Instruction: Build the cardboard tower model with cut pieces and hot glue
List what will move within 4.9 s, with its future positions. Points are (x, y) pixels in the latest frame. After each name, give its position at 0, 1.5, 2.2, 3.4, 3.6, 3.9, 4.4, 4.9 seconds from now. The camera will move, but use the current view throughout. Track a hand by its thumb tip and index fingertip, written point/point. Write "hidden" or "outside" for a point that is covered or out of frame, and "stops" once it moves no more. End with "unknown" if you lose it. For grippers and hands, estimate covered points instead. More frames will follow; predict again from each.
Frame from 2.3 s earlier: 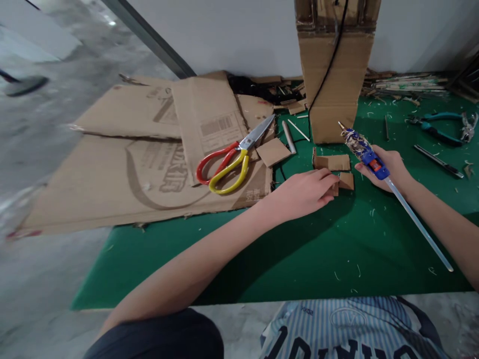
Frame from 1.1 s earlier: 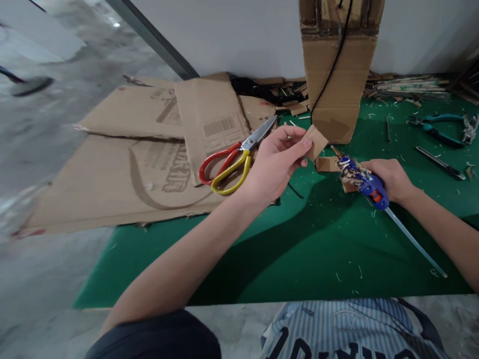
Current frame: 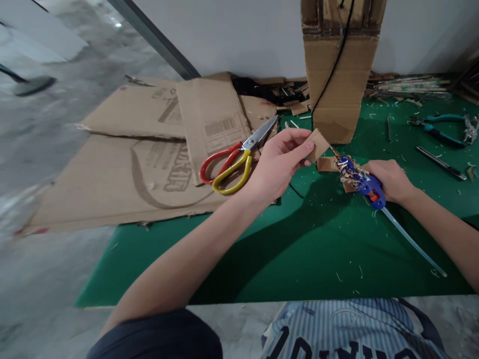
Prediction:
blue hot glue gun: (367, 186) (361, 189) (358, 194) (363, 186) (363, 185) (364, 184) (363, 187) (399, 158)
right hand: (360, 181)/(361, 180) (361, 183)/(360, 185) (364, 184)/(358, 186) (358, 183)/(364, 186) (358, 182)/(364, 185) (358, 183)/(365, 185) (356, 185)/(363, 186) (372, 162)/(376, 154)

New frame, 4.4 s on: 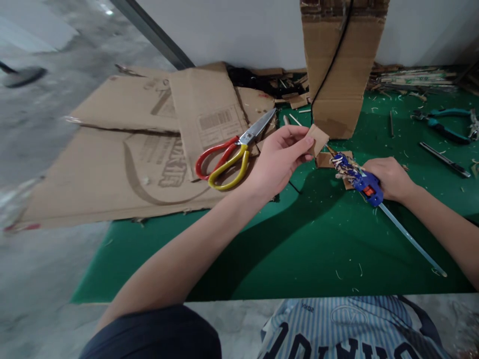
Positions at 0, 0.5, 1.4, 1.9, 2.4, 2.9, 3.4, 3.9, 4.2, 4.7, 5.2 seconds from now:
blue hot glue gun: (364, 183) (403, 154) (425, 131) (422, 134) (418, 134) (422, 130) (422, 129) (421, 129) (421, 131) stops
small cardboard square: (317, 140) (324, 140) (353, 154) (352, 157) stops
left hand: (317, 140)/(310, 136) (316, 141)/(319, 128) (344, 147)/(354, 158) (350, 150)/(353, 161) (348, 151)/(354, 161) stops
right hand: (356, 182)/(364, 183) (374, 158)/(378, 149) (400, 131)/(392, 131) (397, 132)/(390, 133) (393, 134)/(387, 134) (397, 128)/(389, 133) (398, 127)/(390, 133) (396, 127)/(389, 133) (395, 128)/(388, 134) (393, 129)/(388, 135) (391, 131)/(386, 135)

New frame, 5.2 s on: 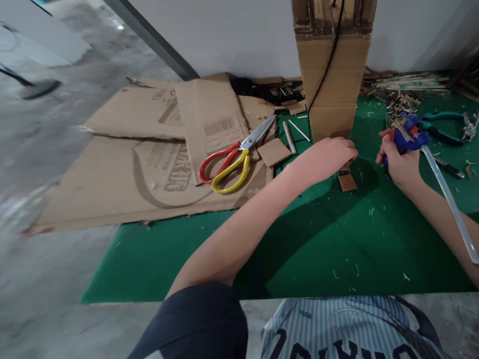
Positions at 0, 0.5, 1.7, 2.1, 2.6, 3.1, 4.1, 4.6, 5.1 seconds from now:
blue hot glue gun: (409, 133) (406, 134) (405, 133) (404, 134) (385, 138) (383, 141) (376, 135) (381, 142) (383, 141)
small cardboard square: (350, 162) (350, 161) (350, 158) (350, 158) (349, 158) (347, 152) stops
cardboard strip with upright end: (342, 166) (342, 166) (342, 166) (342, 166) (340, 166) (338, 160) (331, 166) stops
left hand: (344, 157)/(349, 164) (342, 152)/(358, 153) (340, 152)/(361, 148) (338, 155)/(345, 147) (335, 167)/(339, 156) (336, 163)/(336, 133) (336, 147)/(342, 151) stops
right hand: (383, 135)/(380, 138) (382, 134)/(378, 139) (380, 135)/(378, 138) (378, 136)/(377, 139) (387, 149)/(388, 132) (383, 151)/(391, 131) (370, 165)/(362, 159) (391, 152)/(390, 135) (353, 180)/(350, 174)

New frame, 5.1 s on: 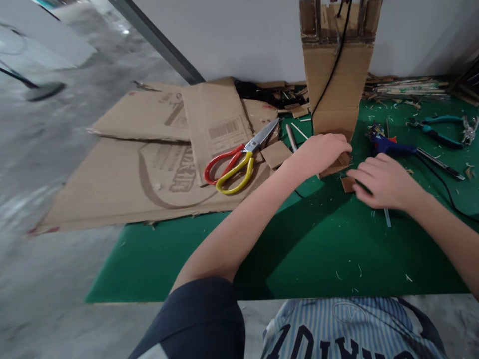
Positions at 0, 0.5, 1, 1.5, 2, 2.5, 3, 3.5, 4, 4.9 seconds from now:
small cardboard square: (347, 157) (347, 155) (340, 155) (335, 152) (335, 148) (335, 148) (330, 148) (331, 147) (331, 148) (323, 153)
cardboard strip with upright end: (334, 167) (332, 168) (333, 169) (334, 168) (339, 166) (340, 165) (343, 159) (343, 159) (345, 157) (338, 155)
left hand: (336, 150)/(347, 154) (341, 148)/(349, 149) (334, 151)/(339, 149) (331, 147)/(330, 152) (326, 151)/(322, 147) (327, 150)/(341, 146) (322, 147)/(327, 145) (325, 145)/(325, 147) (322, 152)/(334, 145) (317, 151)/(321, 150)
right hand: (355, 181)/(352, 176) (334, 192)/(335, 172) (336, 192)/(341, 169) (337, 189)/(339, 167) (335, 186)/(347, 153) (337, 180)/(349, 151) (358, 172)/(357, 142) (352, 170)/(357, 142) (354, 167)/(356, 143) (352, 162)/(351, 142)

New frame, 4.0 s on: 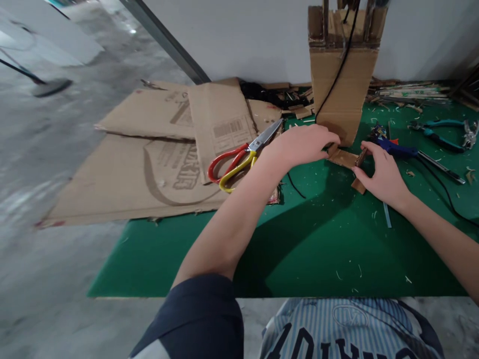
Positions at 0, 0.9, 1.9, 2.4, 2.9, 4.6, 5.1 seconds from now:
small cardboard square: (332, 150) (324, 154) (324, 154) stops
cardboard strip with upright end: (346, 159) (339, 157) (339, 155) stops
left hand: (323, 153)/(336, 146) (318, 152)/(323, 151) (318, 151)/(320, 151) (317, 154)/(324, 147) (311, 150)/(314, 143) unknown
right hand: (355, 168)/(357, 144) (353, 164)/(352, 143) (355, 165)/(351, 157) (355, 166)/(348, 160) (352, 167)/(347, 163) (354, 172)/(355, 177) (355, 173)/(356, 177)

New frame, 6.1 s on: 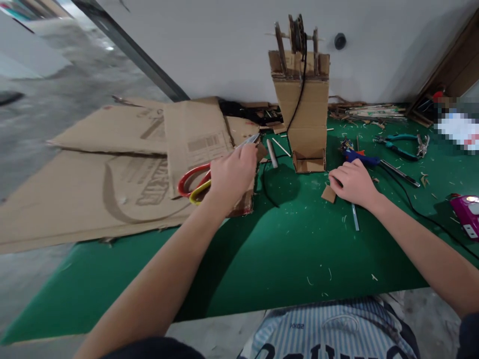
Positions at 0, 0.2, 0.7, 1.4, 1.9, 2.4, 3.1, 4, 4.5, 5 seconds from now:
red and yellow scissors: (206, 177) (206, 177) (206, 177) (206, 143) (324, 163) (348, 166) (350, 157) (353, 156) (355, 152) (355, 152)
larger cardboard square: (260, 152) (273, 162) (314, 188) (314, 190) (315, 190) (317, 190) (320, 184) (307, 202) (305, 206) (305, 206)
left hand: (253, 151)/(253, 155) (255, 152)/(261, 154) (257, 161)/(255, 152) (216, 137)/(212, 133) (325, 166)/(328, 154) (316, 194)/(300, 184) (322, 197)/(306, 184) (306, 189)/(297, 193) (300, 171)/(290, 158) (296, 169)/(292, 158)
right hand: (331, 175)/(332, 180) (319, 184)/(320, 172) (315, 193)/(305, 174) (317, 188)/(309, 175) (305, 211)/(308, 191) (327, 184)/(336, 185) (340, 168)/(336, 181) (345, 163)/(342, 183) (348, 160)/(340, 180) (347, 161)/(339, 180)

